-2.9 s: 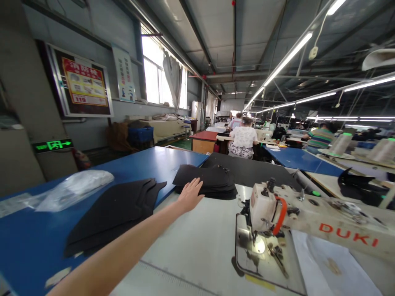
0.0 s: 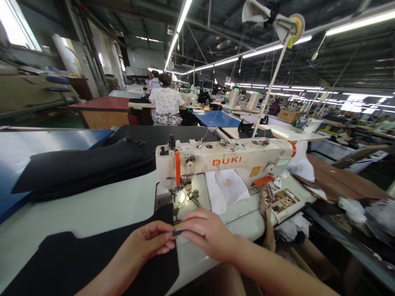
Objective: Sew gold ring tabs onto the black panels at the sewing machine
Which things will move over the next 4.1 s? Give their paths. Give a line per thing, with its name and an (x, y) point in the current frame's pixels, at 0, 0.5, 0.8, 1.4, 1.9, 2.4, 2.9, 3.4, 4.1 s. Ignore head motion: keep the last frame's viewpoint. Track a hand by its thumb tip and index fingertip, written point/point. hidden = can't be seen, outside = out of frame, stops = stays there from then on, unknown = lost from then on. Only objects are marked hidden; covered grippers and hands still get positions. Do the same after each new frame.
small black tab strip: (176, 233) (167, 235) (167, 239) (175, 236) (182, 234) (177, 235) (175, 237) (175, 238) (174, 243)
small gold ring: hidden hidden hidden (215, 198) (198, 222) (186, 232) (184, 235) (182, 236) (180, 239)
left hand: (175, 234)/(174, 233) (170, 234)/(163, 236) (170, 237)/(163, 239) (171, 240)/(166, 240) (178, 240)/(176, 237) (172, 241)/(170, 238) (172, 239)/(170, 237) (173, 241)/(171, 240) (171, 246)/(164, 236)
right hand: (189, 225)/(185, 224) (227, 185)/(225, 187) unknown

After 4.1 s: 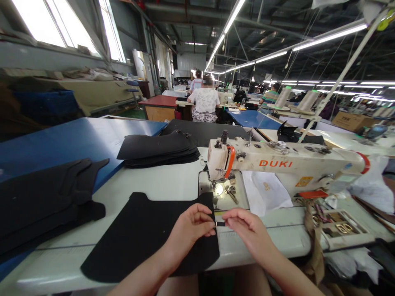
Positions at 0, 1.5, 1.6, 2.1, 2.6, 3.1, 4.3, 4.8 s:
small black tab strip: (220, 224) (215, 225) (215, 225) (216, 225) (217, 227) (216, 228) (211, 205) (212, 204)
small gold ring: (225, 222) (217, 226) (217, 226) (216, 226) (216, 227) (215, 229) hidden hidden
left hand: (218, 225)/(210, 215) (216, 229)/(210, 229) (217, 229)/(210, 228) (215, 231)/(213, 227) (213, 231)/(213, 230) (213, 233)/(212, 231) (206, 208)/(209, 200) (210, 203)/(211, 208)
right hand: (226, 221)/(221, 219) (219, 226)/(220, 230) (219, 225)/(220, 230) (220, 231)/(220, 228) (222, 232)/(217, 231) (222, 233)/(218, 239) (212, 203)/(212, 206) (213, 204)/(211, 206)

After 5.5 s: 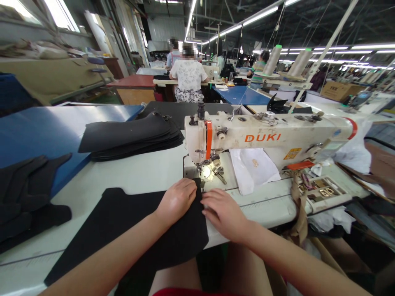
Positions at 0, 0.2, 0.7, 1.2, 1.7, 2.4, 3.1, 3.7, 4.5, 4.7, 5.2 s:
black fabric panel: (133, 226) (133, 226) (134, 223) (134, 222) (135, 222) (135, 222) (135, 223) (135, 221) (146, 196) (147, 196) (150, 200)
small black tab strip: (200, 195) (198, 194) (198, 193) (199, 193) (199, 192) (199, 192) (199, 187) (199, 187) (200, 174) stops
left hand: (195, 188)/(197, 194) (195, 188)/(196, 194) (197, 191)/(197, 196) (198, 190)/(199, 195) (199, 189)/(200, 193) (199, 189)/(200, 194) (198, 189)/(200, 193) (195, 192)/(201, 189) (198, 177)/(201, 175) stops
right hand: (204, 211)/(199, 205) (200, 251)/(195, 212) (201, 213)/(196, 208) (201, 213)/(195, 208) (202, 213)/(195, 208) (202, 213)/(195, 208) (201, 204)/(197, 198) (201, 200)/(197, 196) (204, 183)/(201, 182) stops

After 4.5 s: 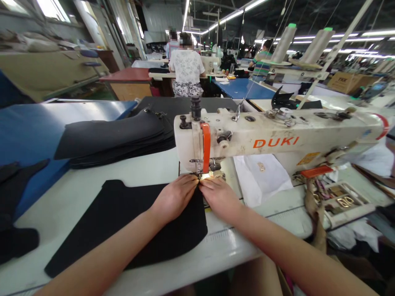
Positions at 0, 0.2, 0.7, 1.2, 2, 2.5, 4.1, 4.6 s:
black fabric panel: (131, 218) (131, 218) (135, 222) (134, 223) (132, 216) (133, 218) (112, 257) (109, 259)
small black tab strip: (199, 182) (199, 181) (200, 183) (199, 184) (198, 182) (197, 182) (191, 207) (191, 207)
left hand: (196, 188)/(200, 184) (196, 187)/(201, 183) (196, 187)/(201, 184) (196, 188)/(200, 183) (197, 188)/(200, 183) (196, 187)/(200, 183) outside/(135, 263) unknown
right hand: (204, 193)/(200, 192) (204, 192)/(200, 192) (202, 194)/(200, 195) (203, 201)/(198, 198) (201, 197)/(199, 197) (202, 197)/(198, 196) (202, 222)/(193, 220) (198, 204)/(198, 207)

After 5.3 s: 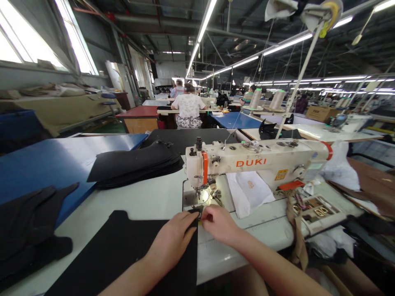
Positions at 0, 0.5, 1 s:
black fabric panel: (130, 257) (163, 223) (143, 240)
left hand: (191, 227)/(199, 220) (195, 216)/(196, 216) (196, 212)/(197, 215)
right hand: (206, 222)/(201, 224) (265, 200)/(260, 200) (304, 200)/(304, 201)

